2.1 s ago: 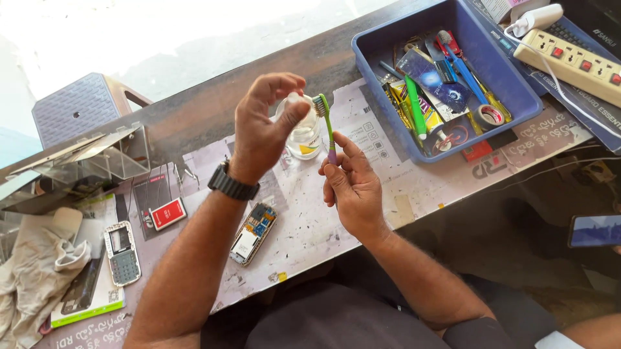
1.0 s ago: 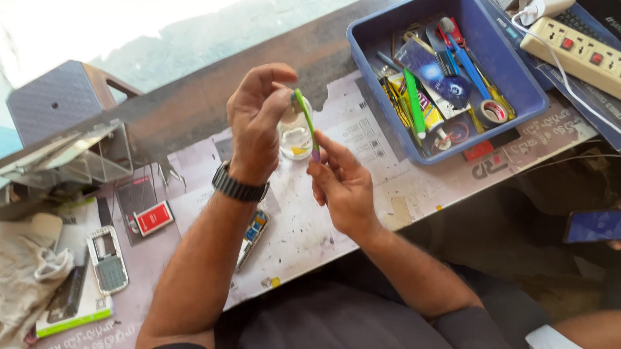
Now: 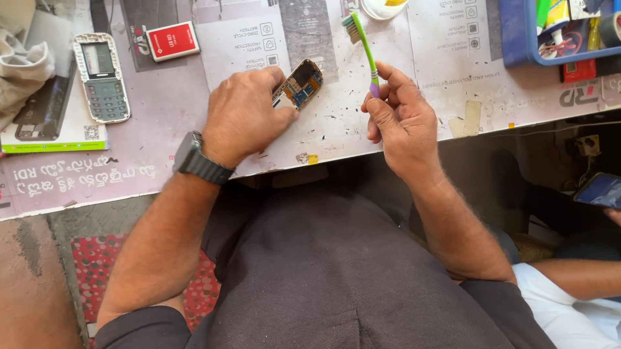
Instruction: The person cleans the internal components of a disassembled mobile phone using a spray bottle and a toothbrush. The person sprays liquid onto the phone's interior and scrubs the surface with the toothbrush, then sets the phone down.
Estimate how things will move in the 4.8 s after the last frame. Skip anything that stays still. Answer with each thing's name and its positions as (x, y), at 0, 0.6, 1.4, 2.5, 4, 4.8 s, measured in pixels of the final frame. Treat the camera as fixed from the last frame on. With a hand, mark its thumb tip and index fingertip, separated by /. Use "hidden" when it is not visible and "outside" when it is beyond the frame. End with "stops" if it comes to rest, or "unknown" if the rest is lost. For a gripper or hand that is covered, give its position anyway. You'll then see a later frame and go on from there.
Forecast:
green and purple toothbrush: (375, 81) (357, 107) (313, 102) (324, 100) (328, 116) (330, 103)
opened phone body with exposed circuit board: (291, 93) (285, 90) (282, 107) (293, 110) (294, 110) (293, 101)
left hand: (293, 111)/(281, 86) (283, 95)/(300, 73) (291, 132)/(288, 61) (303, 140)/(304, 68) (306, 144)/(310, 73) (305, 137)/(309, 61)
right hand: (370, 102)/(376, 65) (370, 133)/(368, 98) (349, 125)/(323, 109) (353, 125)/(328, 115) (361, 134)/(336, 120) (354, 125)/(332, 110)

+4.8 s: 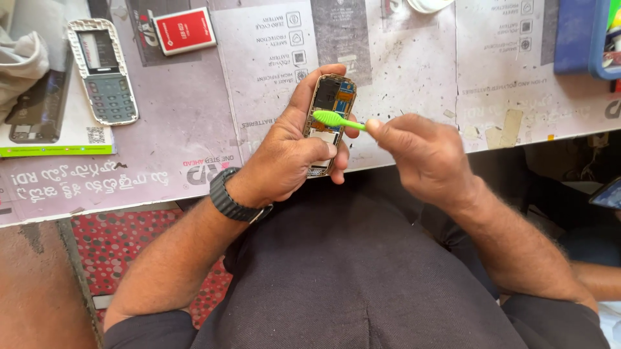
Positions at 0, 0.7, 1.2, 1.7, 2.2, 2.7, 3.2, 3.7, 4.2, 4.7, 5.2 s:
green and purple toothbrush: (372, 129) (383, 101) (376, 109) (382, 77) (414, 83) (446, 119) (446, 119) (446, 119) (446, 119) (446, 119) (435, 89)
opened phone body with exposed circuit board: (328, 126) (343, 75) (339, 93) (330, 67) (323, 75) (268, 117) (268, 117) (268, 117) (268, 117) (294, 105) (319, 94)
left hand: (328, 150)/(338, 60) (330, 121)/(356, 31) (331, 121)/(354, 30) (327, 108)/(348, 17) (335, 78)/(317, 48) (320, 41)/outside (352, 15)/outside (356, 15)/outside (352, 20)/outside (337, 29)/outside (313, 104)/(289, 59)
right hand: (383, 137)/(363, 123) (396, 112)/(380, 95) (398, 115)/(376, 94) (389, 99)/(363, 74) (418, 94)/(419, 66) (342, 155)/(372, 124) (232, 198)/(275, 154) (230, 194)/(278, 148) (248, 184)/(290, 146) (287, 189)/(319, 153) (418, 87)/(434, 69)

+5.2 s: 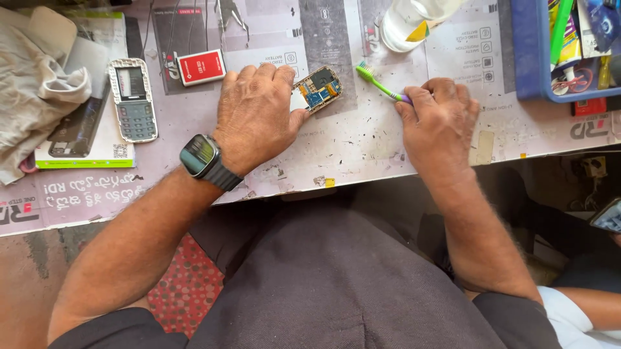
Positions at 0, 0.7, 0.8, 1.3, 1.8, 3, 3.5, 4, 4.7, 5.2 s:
green and purple toothbrush: (404, 98) (402, 98) (398, 90) (365, 100) (353, 103) (352, 112) (362, 114) (368, 118) (364, 140) (370, 151)
opened phone body with exposed circuit board: (307, 95) (323, 88) (315, 89) (308, 81) (304, 70) (317, 88) (322, 91) (324, 91) (342, 119) (343, 130)
left hand: (307, 117)/(288, 82) (324, 104)/(334, 90) (323, 100)/(337, 86) (325, 115)/(347, 57) (324, 134)/(333, 58) (329, 140)/(342, 72) (331, 143)/(345, 75) (330, 144)/(344, 75) (341, 158)/(347, 85) (338, 164)/(345, 89)
right hand: (395, 103)/(407, 88) (401, 111)/(396, 84) (399, 106)/(392, 80) (374, 125)/(366, 93) (375, 129)/(357, 108) (379, 137)/(356, 118) (377, 136)/(357, 119) (380, 140)/(358, 123) (377, 152)/(356, 136) (379, 160)/(361, 145)

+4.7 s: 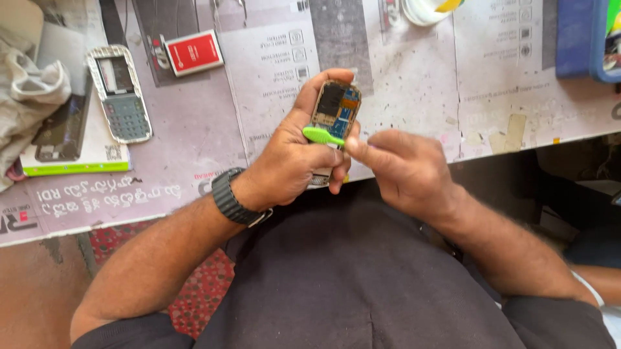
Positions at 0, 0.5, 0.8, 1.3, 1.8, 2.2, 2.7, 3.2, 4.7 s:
green and purple toothbrush: (359, 147) (364, 153) (364, 144) (370, 150) (367, 138) (369, 136) (371, 154) (373, 145) (362, 145)
opened phone body with exposed circuit board: (330, 132) (328, 136) (329, 137) (326, 139) (328, 133) (330, 134) (331, 138) (332, 136) (312, 140)
left hand: (335, 155)/(342, 69) (332, 161)/(339, 74) (334, 161)/(341, 73) (332, 159)/(338, 75) (336, 158)/(342, 71) (335, 159)/(341, 74) (337, 159)/(343, 75) (338, 160)/(344, 74) (319, 163)/(317, 88)
right hand: (377, 146)/(352, 132) (378, 154)/(358, 141) (373, 151)/(355, 137) (376, 149)/(357, 137) (380, 146)/(361, 136) (380, 146)/(362, 136) (381, 151)/(363, 140) (384, 149)/(363, 139) (375, 143)/(357, 131)

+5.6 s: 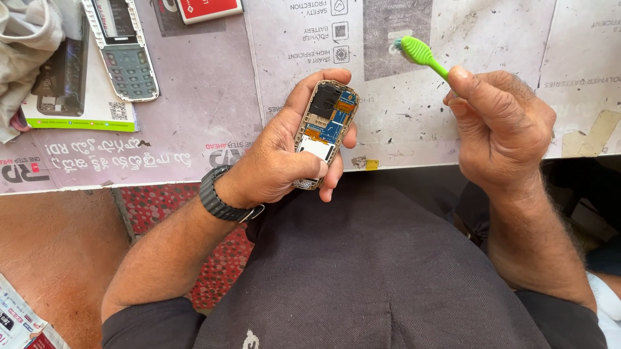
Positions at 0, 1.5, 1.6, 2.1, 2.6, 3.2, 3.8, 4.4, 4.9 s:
green and purple toothbrush: (454, 80) (455, 83) (455, 83) (457, 82) (499, 64) (516, 66) stops
opened phone body with exposed circuit board: (323, 134) (317, 137) (316, 136) (315, 139) (316, 141) (329, 146) (319, 123) (320, 121) (324, 119)
left hand: (316, 168)/(341, 69) (272, 107)/(340, 78) (262, 107)/(340, 80) (248, 112)/(341, 83) (252, 113)/(345, 96) (321, 125)/(356, 107) (280, 102)/(332, 96) (275, 106)/(331, 97) (285, 107)/(333, 99)
right hand: (448, 96)/(457, 77) (445, 96)/(457, 74) (445, 96)/(457, 76) (446, 98)/(460, 76) (502, 82)/(510, 73) (361, 142)/(366, 96) (329, 164)/(345, 126) stops

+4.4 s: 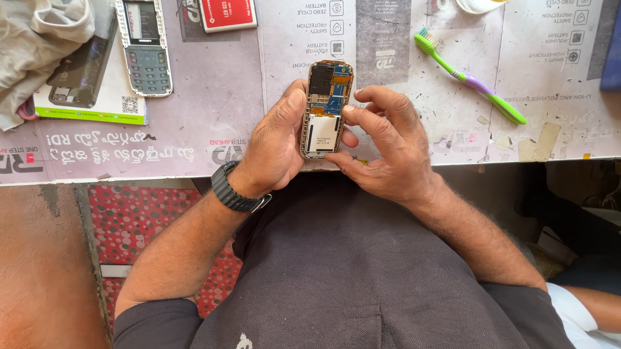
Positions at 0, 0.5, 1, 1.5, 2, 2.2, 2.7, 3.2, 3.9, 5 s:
green and purple toothbrush: (469, 80) (469, 80) (469, 80) (469, 80) (469, 80) (469, 80) (469, 80) (469, 80) (482, 68) (411, 107)
opened phone body with exposed circuit board: (326, 111) (329, 109) (330, 108) (330, 107) (330, 107) (330, 107) (332, 105) (342, 96) (336, 107) (339, 111)
left hand: (292, 93)/(335, 91) (299, 94)/(336, 93) (304, 100)/(340, 82) (305, 100)/(340, 78) (305, 101)/(339, 75) (305, 101)/(339, 76) (308, 99)/(342, 72) (314, 93)/(343, 71) (320, 107)/(349, 70) (336, 120)/(351, 75)
right hand: (327, 155)/(347, 110) (329, 155)/(346, 113) (330, 156)/(347, 115) (330, 155)/(348, 113) (332, 155)/(347, 114) (331, 156)/(347, 115) (334, 150)/(352, 111) (351, 141)/(376, 104) (470, 71)/(485, 62) (421, 122)/(398, 100)

